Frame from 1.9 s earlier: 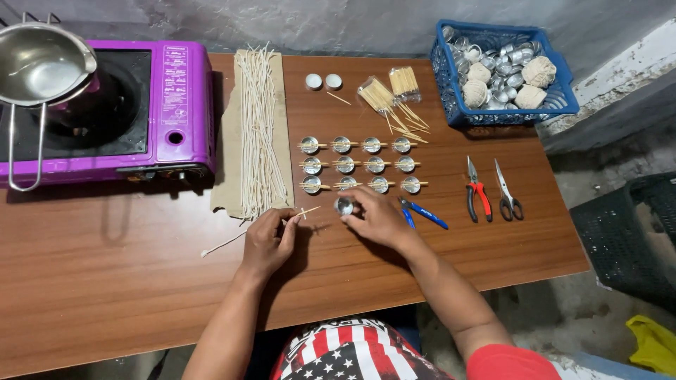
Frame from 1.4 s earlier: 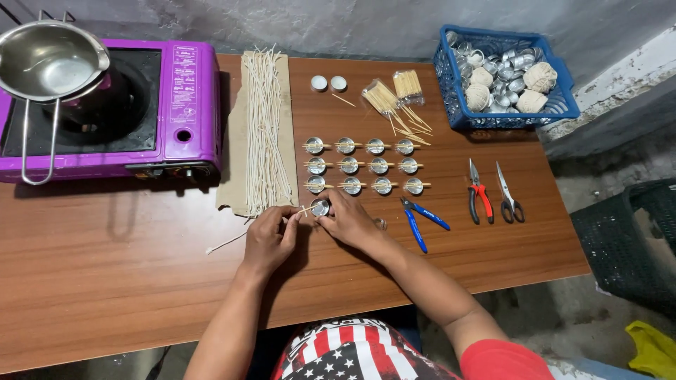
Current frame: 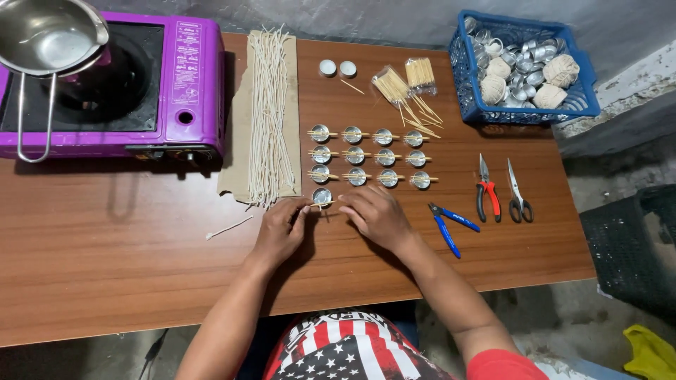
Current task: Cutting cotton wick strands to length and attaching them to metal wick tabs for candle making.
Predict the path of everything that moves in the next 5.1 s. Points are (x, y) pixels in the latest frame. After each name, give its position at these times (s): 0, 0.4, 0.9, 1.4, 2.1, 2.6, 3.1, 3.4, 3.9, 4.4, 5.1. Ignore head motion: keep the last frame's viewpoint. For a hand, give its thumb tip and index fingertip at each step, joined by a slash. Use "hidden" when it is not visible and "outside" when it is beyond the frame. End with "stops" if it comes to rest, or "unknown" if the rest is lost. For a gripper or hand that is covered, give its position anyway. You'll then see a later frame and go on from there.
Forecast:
knotted cotton wick strand: (229, 227) (229, 227) (229, 227) (229, 227) (229, 227) (229, 227) (229, 227) (234, 226) (241, 224) (253, 232) (271, 236)
left hand: (307, 207)/(312, 203) (306, 206)/(311, 201) (310, 204)/(310, 198) (307, 206)/(306, 193) (318, 212)/(312, 181) (319, 212)/(314, 181) (309, 215)/(303, 188) (258, 226)/(252, 220) (238, 231)/(232, 227) (247, 235)/(243, 234) (264, 240)/(265, 238)
right hand: (338, 207)/(340, 201) (336, 204)/(336, 202) (335, 199)/(335, 198) (335, 196)/(337, 195) (335, 198)/(336, 196) (336, 199)/(337, 198) (347, 201)/(347, 196) (391, 210)/(391, 205) (405, 220)/(403, 217) (498, 211)/(501, 202) (513, 209)/(522, 198)

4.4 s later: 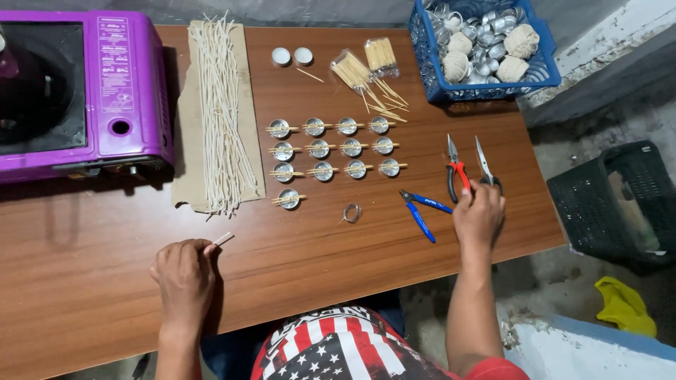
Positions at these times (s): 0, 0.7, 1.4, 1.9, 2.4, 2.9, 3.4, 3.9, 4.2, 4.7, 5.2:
black-handled scissors: (486, 172) (485, 175) (440, 174) (325, 254) (276, 276) (265, 272) (264, 268) (263, 269) (261, 269) (261, 267) (263, 263)
knotted cotton wick strand: (220, 242) (236, 246) (238, 243) (239, 239) (243, 244) (245, 243) (244, 243) stops
left hand: (212, 247)/(207, 246) (229, 252)/(229, 249) (233, 248)/(231, 246) (237, 246)/(235, 245) (240, 250)/(237, 249) (240, 251)/(237, 251) (241, 249)/(238, 248) (239, 249)/(237, 249) (239, 248)/(237, 248) stops
right hand: (469, 192)/(471, 183) (484, 188)/(492, 176) (430, 199)/(439, 178) (333, 279)/(325, 252) (283, 291)/(284, 274) (272, 288)/(273, 270) (271, 284)/(270, 268) (269, 283)/(268, 267) (268, 282)/(266, 267) (267, 281)/(265, 264) (269, 277)/(266, 261)

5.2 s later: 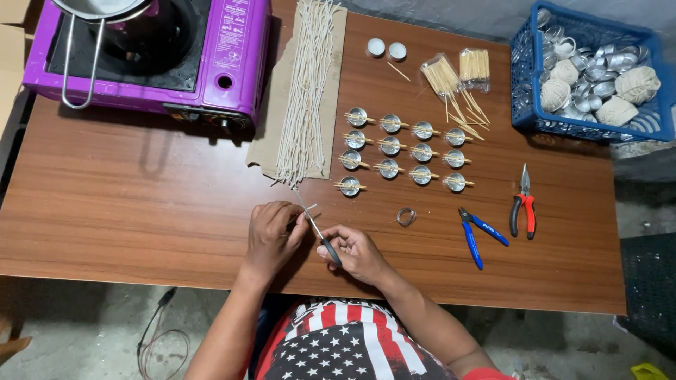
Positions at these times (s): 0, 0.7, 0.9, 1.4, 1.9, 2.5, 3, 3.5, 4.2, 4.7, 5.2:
black-handled scissors: (321, 237) (323, 238) (324, 238) (331, 239) (335, 236) (497, 216) (572, 219) (563, 212) stops
knotted cotton wick strand: (306, 209) (305, 212) hidden hidden hidden (249, 214) (256, 212) (256, 213) hidden hidden hidden
short cotton wick piece: hidden (314, 208) (325, 221) stops
left hand: (305, 213)/(302, 214) (305, 214)/(303, 215) (302, 214)/(301, 215) (280, 206)/(279, 206) (291, 215)/(287, 206) (311, 221)/(309, 221) (319, 218)/(316, 217) (320, 212)/(314, 211) (287, 169)/(286, 163) (283, 168)/(281, 162) (282, 168)/(279, 162)
right hand: (319, 252)/(318, 236) (321, 254)/(321, 239) (323, 254)/(322, 240) (332, 247)/(320, 221) (337, 251)/(326, 218) (477, 235)/(495, 209) (566, 230)/(574, 226) (561, 225)/(563, 219) (507, 160)/(507, 155) (467, 125)/(466, 121) (476, 114)/(476, 112)

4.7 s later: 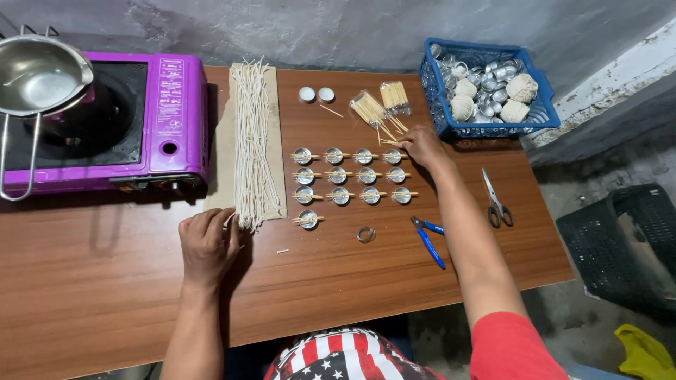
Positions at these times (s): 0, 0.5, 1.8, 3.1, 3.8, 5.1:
pair of wooden toothpicks: (396, 144) (395, 137) (397, 138) (341, 176) (300, 212) (298, 215)
left hand: (235, 215)/(232, 210) (234, 215)/(230, 210) (235, 215)/(230, 210) (295, 215)/(295, 204) (306, 218)/(290, 198) (301, 218)/(286, 201)
right hand: (399, 145)/(397, 141) (403, 134)/(403, 133) (410, 143)/(410, 142) (355, 186)/(352, 172) (311, 224)/(308, 213) (313, 229)/(308, 219)

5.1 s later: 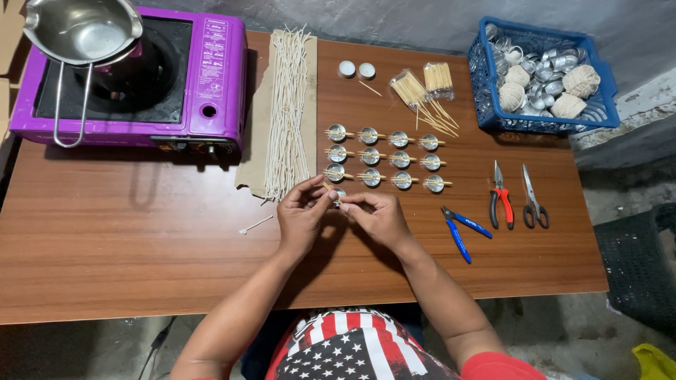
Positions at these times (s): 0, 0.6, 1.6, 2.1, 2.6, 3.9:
pair of wooden toothpicks: (332, 191) (348, 216) (313, 195) (329, 207) (345, 216) (354, 226)
left hand: (334, 194)/(321, 175) (335, 221)/(339, 217) (309, 197)/(311, 196) (327, 211)/(326, 209) (341, 220)/(341, 217) (352, 228)/(351, 226)
right hand: (345, 207)/(341, 196) (353, 220)/(354, 213) (374, 211)/(374, 204) (359, 230)/(360, 222) (354, 232)/(351, 229) (355, 239)/(354, 237)

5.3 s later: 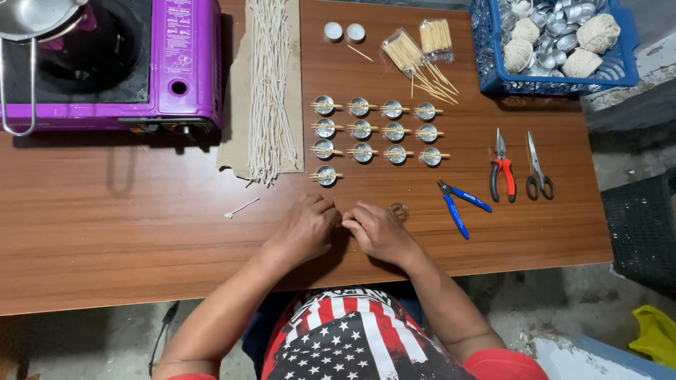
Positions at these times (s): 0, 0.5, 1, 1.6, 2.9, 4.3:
pair of wooden toothpicks: (340, 223) (339, 206) (339, 207) (344, 225) (341, 204) (348, 233)
left hand: (328, 239)/(332, 221) (333, 211)/(334, 207) (334, 209)/(335, 210) (338, 228)/(338, 226) (333, 204)/(334, 203) (331, 242)/(336, 234)
right hand: (344, 223)/(345, 222) (340, 217)/(337, 214) (341, 216)/(338, 213) (345, 223)/(341, 222) (343, 217)/(341, 213) (348, 230)/(358, 233)

